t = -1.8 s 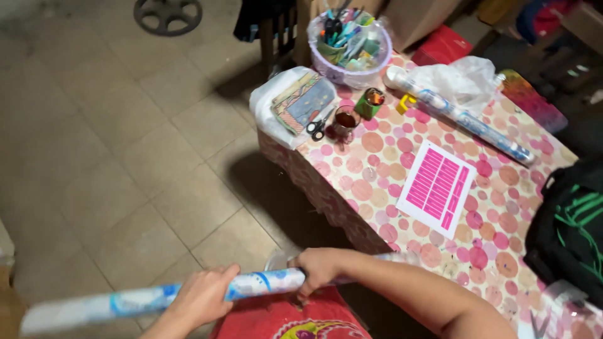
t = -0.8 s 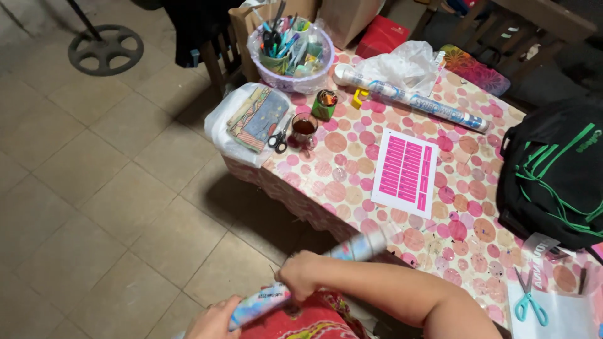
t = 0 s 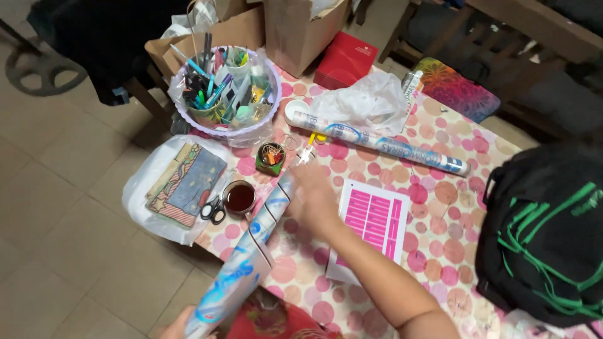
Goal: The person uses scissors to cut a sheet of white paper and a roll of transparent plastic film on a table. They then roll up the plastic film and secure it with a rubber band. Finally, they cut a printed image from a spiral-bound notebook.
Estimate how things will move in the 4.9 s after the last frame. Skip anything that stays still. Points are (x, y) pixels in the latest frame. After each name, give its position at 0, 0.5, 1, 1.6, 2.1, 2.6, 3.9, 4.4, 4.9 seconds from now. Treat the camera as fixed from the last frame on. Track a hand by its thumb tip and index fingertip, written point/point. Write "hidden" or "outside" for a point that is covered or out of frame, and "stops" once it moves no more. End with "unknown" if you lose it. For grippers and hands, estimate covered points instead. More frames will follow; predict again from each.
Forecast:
long roll of clear film with blue print: (240, 264) (220, 209) (221, 209) (196, 224) (188, 238) (170, 237) (203, 220) (223, 222) (300, 253)
yellow tape dispenser: (318, 138) (318, 138) (318, 138) (318, 138) (318, 138) (318, 138) (311, 140) (306, 166) (299, 273)
left hand: (219, 331)/(206, 311) (231, 273)/(214, 251) (228, 266)/(213, 224) (194, 285)/(175, 248) (181, 294)/(158, 256) (177, 297)/(158, 258) (215, 272)/(192, 249) (226, 275)/(206, 246) (279, 282)/(284, 256)
right hand: (289, 194)/(287, 183) (279, 191)/(278, 195) (227, 257)/(226, 252) (198, 279)/(199, 282) (194, 296)/(196, 287) (236, 274)/(226, 274) (306, 144)/(314, 139) (312, 181)/(314, 182) (319, 279)/(312, 278)

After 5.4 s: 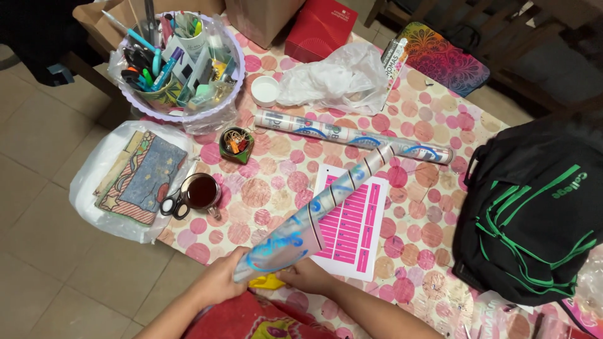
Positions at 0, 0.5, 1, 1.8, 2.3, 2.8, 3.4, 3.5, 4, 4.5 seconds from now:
long roll of clear film with blue print: (269, 254) (265, 263) (250, 258) (232, 239) (221, 252) (110, 196) (20, 174) (29, 173) (0, 182) outside
yellow tape dispenser: (267, 282) (263, 287) (250, 282) (249, 284) (242, 281) (156, 243) (204, 101) stops
left hand: (243, 285)/(253, 252) (245, 288)/(249, 257) (235, 289)/(234, 255) (233, 288)/(225, 250) (221, 285)/(213, 249) (127, 248)/(119, 206) (63, 222)/(64, 201) (72, 217)/(71, 195) (61, 221)/(54, 200) (47, 227)/(44, 196)
right hand: (278, 273)/(273, 261) (266, 278)/(259, 268) (267, 266)/(263, 257) (273, 277)/(272, 277) (262, 271)/(263, 269) (153, 251)/(160, 231) (121, 138)/(131, 121) (82, 173)/(91, 152) (48, 190)/(68, 176) (40, 193)/(59, 186)

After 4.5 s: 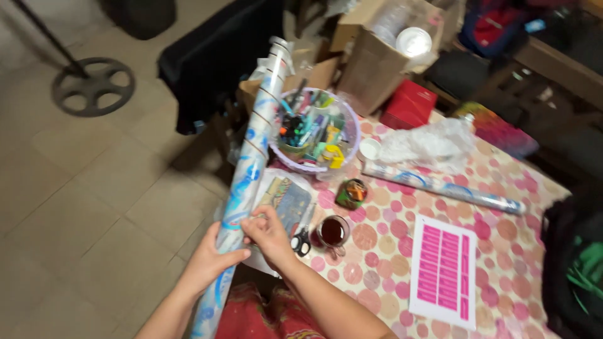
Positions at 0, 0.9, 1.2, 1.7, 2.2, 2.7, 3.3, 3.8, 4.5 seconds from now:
long roll of clear film with blue print: (240, 202) (380, 237) (433, 204) (445, 166) (473, 150) outside stops
shorter roll with blue and white lettering: (443, 187) (443, 187) (443, 187) (443, 187) (441, 171) (443, 174) (493, 183) stops
left hand: (248, 253)/(235, 227) (317, 289)/(330, 278) (370, 241)/(372, 211) (402, 160)/(413, 152) (393, 168)/(405, 161) (408, 205)/(421, 188) outside outside outside
right hand: (244, 224)/(253, 219) (340, 275)/(324, 240) (437, 199)/(435, 198) (478, 174)/(470, 181) (449, 180)/(446, 182) (454, 297)/(461, 288) outside outside outside

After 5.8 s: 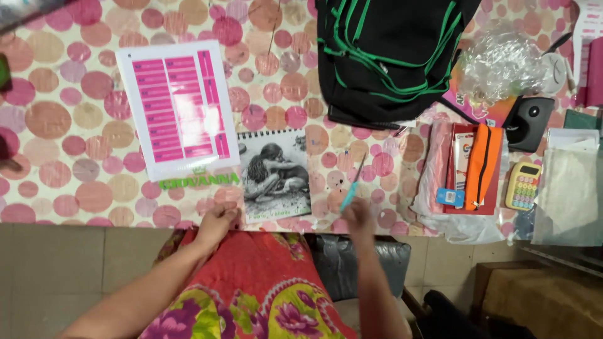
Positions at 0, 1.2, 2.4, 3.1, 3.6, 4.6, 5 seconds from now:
turquoise-handled scissors: (353, 188) (332, 182) (336, 193) (329, 250) (325, 243) (320, 232) (320, 226)
left hand: (239, 208)/(238, 204) (253, 206)/(257, 191) (257, 205)/(258, 188) (262, 207)/(266, 188) (256, 208)/(261, 188) (255, 212)/(259, 191) (257, 218)/(262, 196)
right hand: (355, 204)/(352, 202) (322, 197)/(322, 200) (328, 213)/(330, 214) (331, 265)/(331, 273) (327, 252)/(318, 264) (319, 245)/(328, 257) (317, 236)/(324, 253)

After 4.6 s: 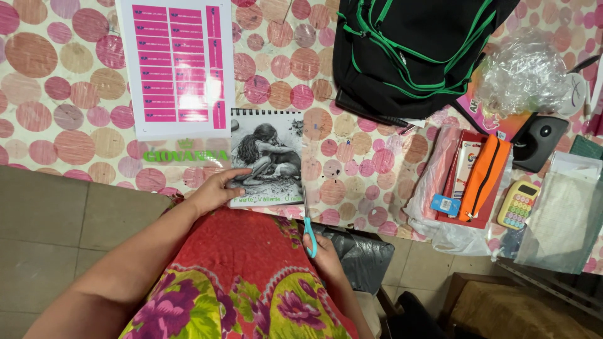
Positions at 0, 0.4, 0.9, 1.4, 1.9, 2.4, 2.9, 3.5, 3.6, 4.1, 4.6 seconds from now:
turquoise-handled scissors: (308, 223) (308, 217) (308, 212) (308, 207) (310, 197) (314, 183) (313, 171) (332, 163) (330, 156) (333, 162) (337, 188)
black-and-white printed picture with clear film: (267, 158) (270, 165) (269, 171) (268, 175) (271, 179) (273, 182) (270, 180) (266, 177) (264, 176) (245, 178) (230, 182)
left hand: (244, 192)/(251, 172) (245, 199)/(253, 178) (241, 206)/(249, 182) (243, 208)/(251, 183) (243, 213)/(253, 189) (244, 214)/(255, 191) (242, 214)/(253, 191) (234, 208)/(245, 185) (232, 208)/(245, 184) (224, 176)/(221, 160) (251, 196)/(270, 168)
right hand: (304, 236)/(312, 250) (304, 227)/(308, 244) (302, 220)/(300, 233) (301, 213)/(298, 225) (305, 205)/(301, 214) (308, 192)/(305, 204) (308, 179)/(305, 193) (302, 170)/(320, 161) (301, 166)/(318, 157) (284, 175)/(309, 161) (275, 199)/(310, 176)

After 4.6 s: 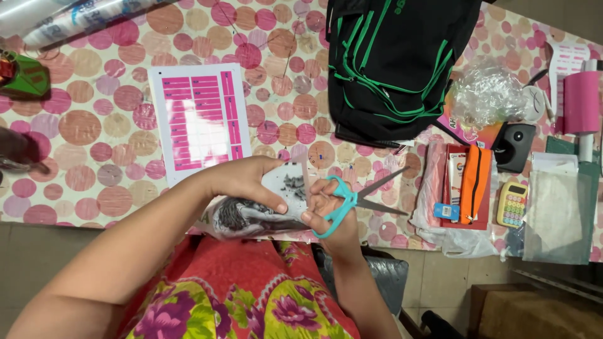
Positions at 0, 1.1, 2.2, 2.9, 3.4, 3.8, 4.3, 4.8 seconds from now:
turquoise-handled scissors: (351, 199) (369, 228) (318, 238) (318, 239) (322, 234) (335, 228) (328, 220) (331, 225)
black-and-white printed picture with clear film: (262, 205) (264, 204) (250, 217) (248, 217) (255, 215) (243, 214) (241, 191) (244, 200)
left hand: (283, 213)/(293, 190) (281, 160)/(283, 131) (293, 204)/(306, 161) (292, 208)/(304, 169) (297, 209)/(309, 166) (295, 205)/(304, 181) (293, 177)/(294, 154) (300, 191)/(308, 161)
right hand: (301, 215)/(327, 192) (318, 240)/(339, 219) (307, 268)/(313, 265) (308, 266)/(317, 267) (310, 261)/(326, 265) (326, 259)/(334, 247) (328, 258)/(323, 249) (327, 262)/(328, 252)

